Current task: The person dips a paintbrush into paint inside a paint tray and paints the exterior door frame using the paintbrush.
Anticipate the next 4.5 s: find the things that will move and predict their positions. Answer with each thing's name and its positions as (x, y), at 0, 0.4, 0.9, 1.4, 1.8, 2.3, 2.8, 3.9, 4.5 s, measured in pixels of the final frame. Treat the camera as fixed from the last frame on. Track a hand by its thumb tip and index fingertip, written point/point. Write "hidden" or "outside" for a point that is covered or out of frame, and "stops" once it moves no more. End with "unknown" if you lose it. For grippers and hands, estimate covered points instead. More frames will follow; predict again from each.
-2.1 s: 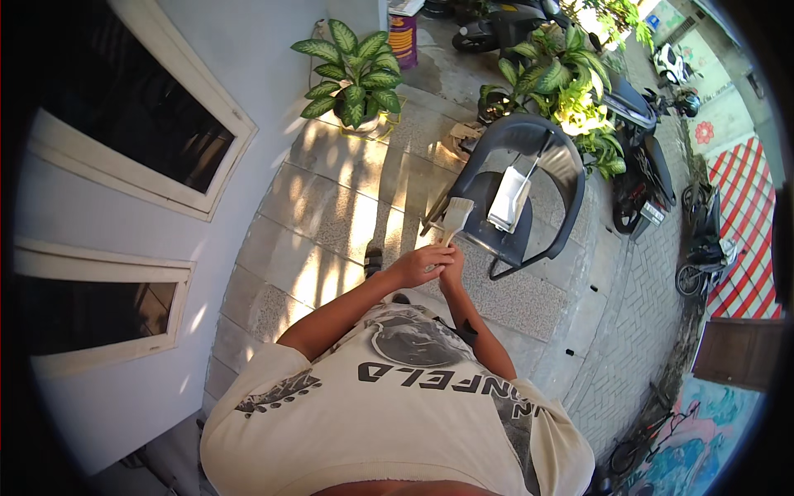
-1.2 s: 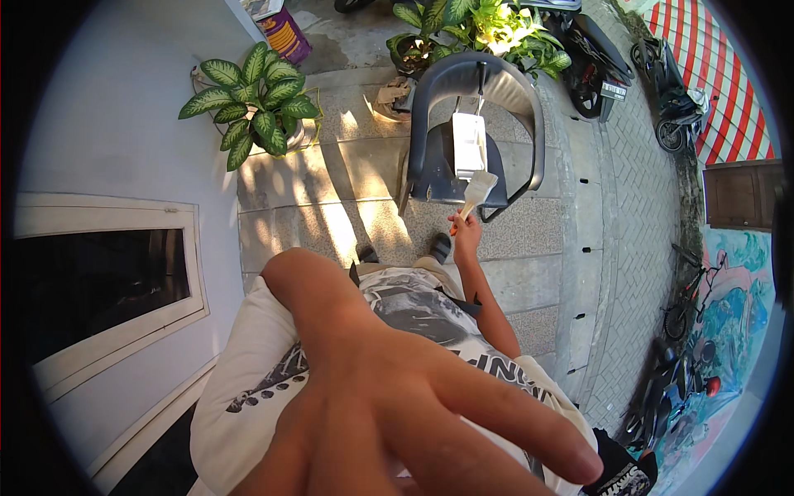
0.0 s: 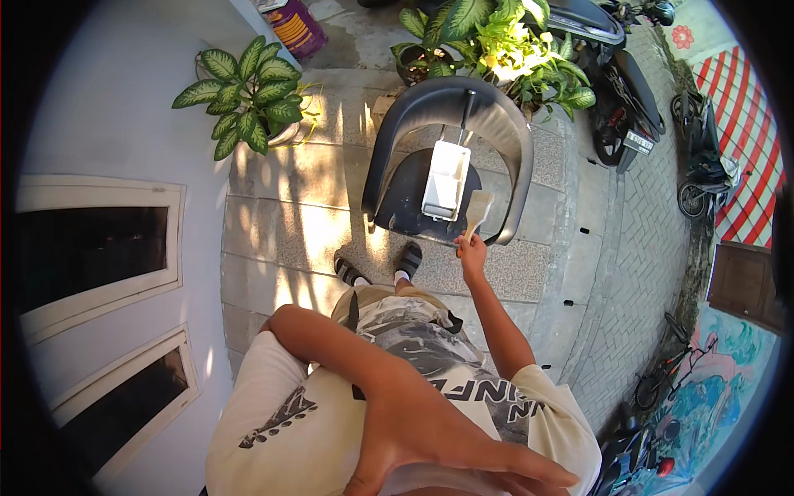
paintbrush with orange handle: (475, 218) (484, 226) (522, 205) (513, 205) (510, 222) (508, 235) (463, 202) (449, 187) (447, 201)
dark plastic armchair: (447, 167) (447, 167) (447, 167) (446, 168) (442, 180) (440, 190) (439, 189) (431, 189) (431, 189)
left hand: outside (402, 325)/(494, 320) (365, 199)/(350, 180) (371, 192)/(352, 180) (368, 214)/(347, 202) (366, 229)/(349, 217) (366, 213)/(344, 196) (364, 221)/(343, 205) (362, 221)/(342, 204)
right hand: (459, 236)/(460, 232) (473, 231)/(473, 228) (511, 216)/(510, 216) (505, 220)/(503, 220) (503, 238)/(501, 237) (504, 254)/(503, 251) (471, 218)/(469, 216) (450, 191)/(453, 194) (448, 208)/(448, 206)

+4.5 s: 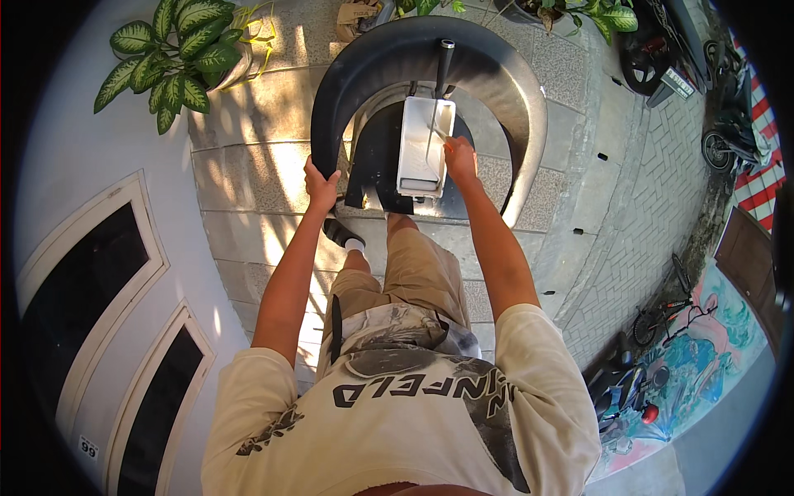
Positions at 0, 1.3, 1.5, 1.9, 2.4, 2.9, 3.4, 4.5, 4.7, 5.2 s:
paintbrush with orange handle: (444, 136) (486, 138) (442, 130) (270, 191) (174, 275) (154, 297) (125, 301) (125, 344) (126, 344) (108, 348)
left hand: (337, 172)/(308, 155) (337, 207)/(331, 191) (327, 249)/(331, 239) (301, 323)/(304, 316) (275, 386)/(277, 378) (235, 388)/(235, 381) (185, 371)/(182, 363) (172, 389)/(170, 387) (172, 389)/(170, 387) (159, 382)/(156, 380)
right hand: (446, 146)/(446, 142) (516, 162)/(500, 158) (484, 148)/(465, 145) (308, 188)/(289, 196) (185, 268)/(183, 280) (149, 288)/(151, 297) (113, 289)/(119, 294) (116, 338)/(121, 340) (118, 338)/(122, 340) (100, 343)/(103, 343)

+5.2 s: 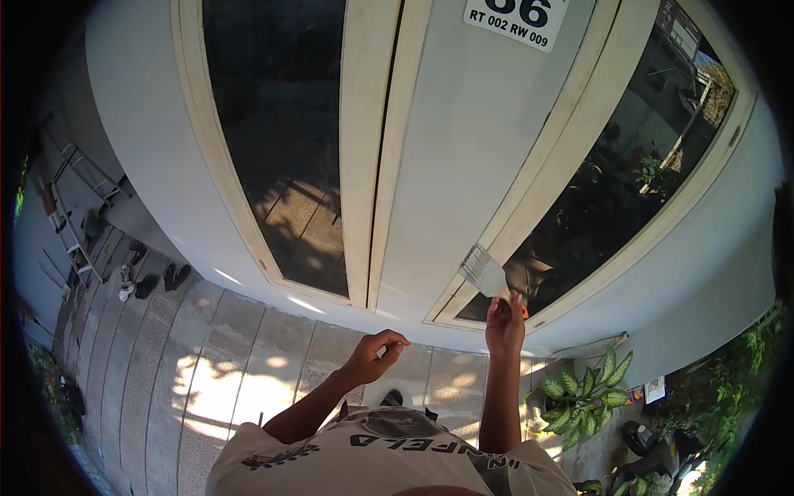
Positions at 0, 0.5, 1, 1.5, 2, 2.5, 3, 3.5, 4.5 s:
paintbrush with orange handle: (493, 280) (512, 209) (524, 149) (506, 86) (453, 200) (424, 204) (420, 194) (447, 148) (412, 209)
left hand: (400, 349)/(405, 346) (409, 313)/(415, 307) (393, 297)/(400, 293) (384, 294)/(393, 289) (377, 300)/(384, 297) (375, 306)/(384, 302) (373, 311)/(382, 307) (373, 296)/(383, 289) (369, 299)/(379, 293)
right hand: (522, 296)/(512, 291) (548, 220)/(543, 216) (565, 164)/(561, 160) (525, 107)/(536, 92) (454, 218)/(460, 207) (425, 221)/(426, 211) (421, 231)/(416, 218) (439, 183)/(433, 171) (414, 232)/(412, 223)

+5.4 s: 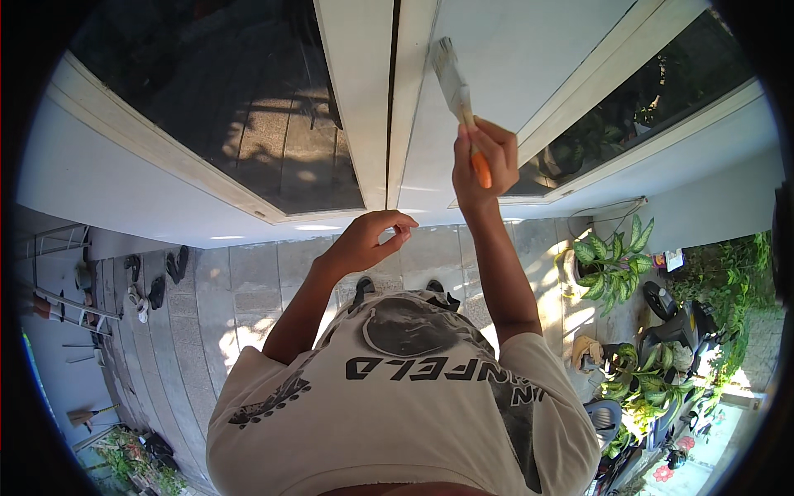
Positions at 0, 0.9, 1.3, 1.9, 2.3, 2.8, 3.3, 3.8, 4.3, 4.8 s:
paintbrush with orange handle: (462, 104) (459, 109) (451, 132) (453, 128) (515, 27) (445, 142) (539, 9) (459, 101) (447, 121) (500, 62)
right hand: (461, 129)/(472, 130) (455, 133)/(467, 131) (457, 144)/(459, 139) (462, 166)/(454, 157) (519, 50)/(521, 43) (455, 164)/(454, 162) outside (466, 120)/(464, 118) (453, 166)/(451, 157) (500, 87)/(500, 83)

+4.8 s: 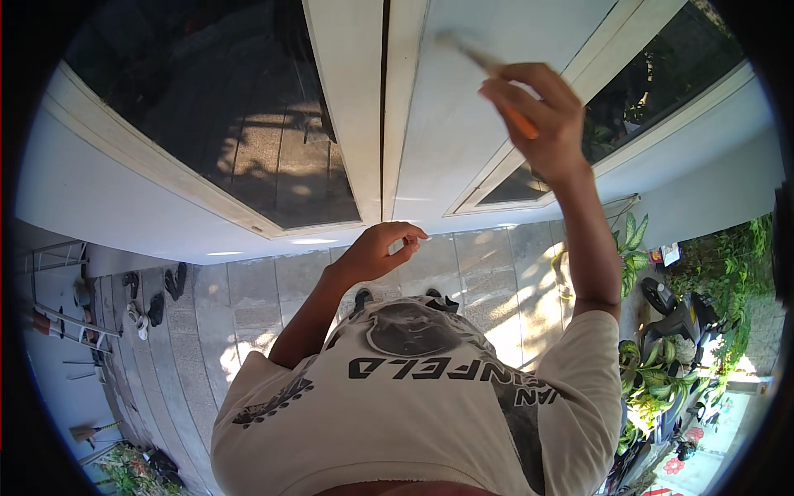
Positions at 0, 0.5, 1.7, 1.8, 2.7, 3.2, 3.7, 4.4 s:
paintbrush with orange handle: (489, 72) (428, 167) (508, 52) (511, 52) (458, 112) (479, 81) (454, 119) (435, 158)
right hand: (490, 96)/(490, 93) (437, 188)/(432, 185) (494, 62)/(510, 61) (492, 65)/(509, 65) (460, 128)/(472, 129) (479, 101)/(491, 102) (461, 133)/(470, 132) (439, 168)/(441, 165)

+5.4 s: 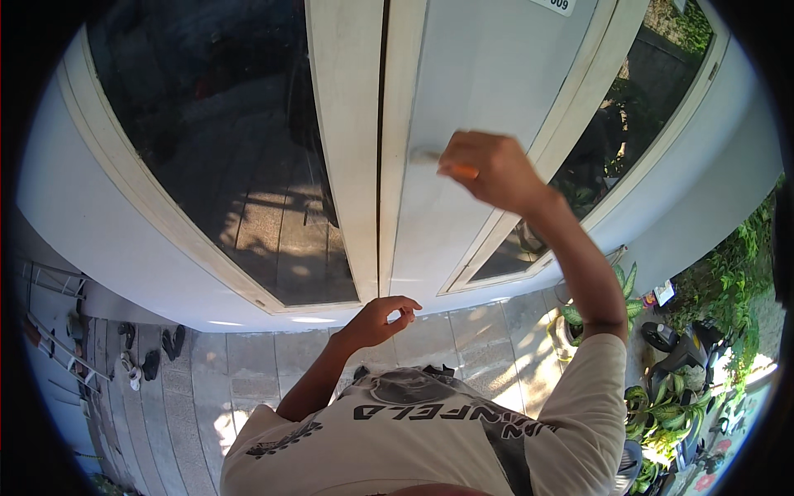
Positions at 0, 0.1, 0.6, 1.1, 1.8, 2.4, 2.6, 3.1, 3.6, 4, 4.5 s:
paintbrush with orange handle: (442, 162) (465, 97) (436, 186) (488, 87) (436, 192) (432, 220) (421, 254) (473, 147) (416, 253) (440, 183) (418, 232)
right hand: (448, 173)/(452, 170) (474, 109)/(480, 105) (445, 227)/(440, 220) (469, 101)/(480, 100) (438, 206)/(438, 205) (440, 259)/(434, 251) (430, 275)/(427, 271) (465, 197)/(454, 182) (424, 278)/(418, 274) (442, 232)/(431, 215) (422, 252)/(417, 248)

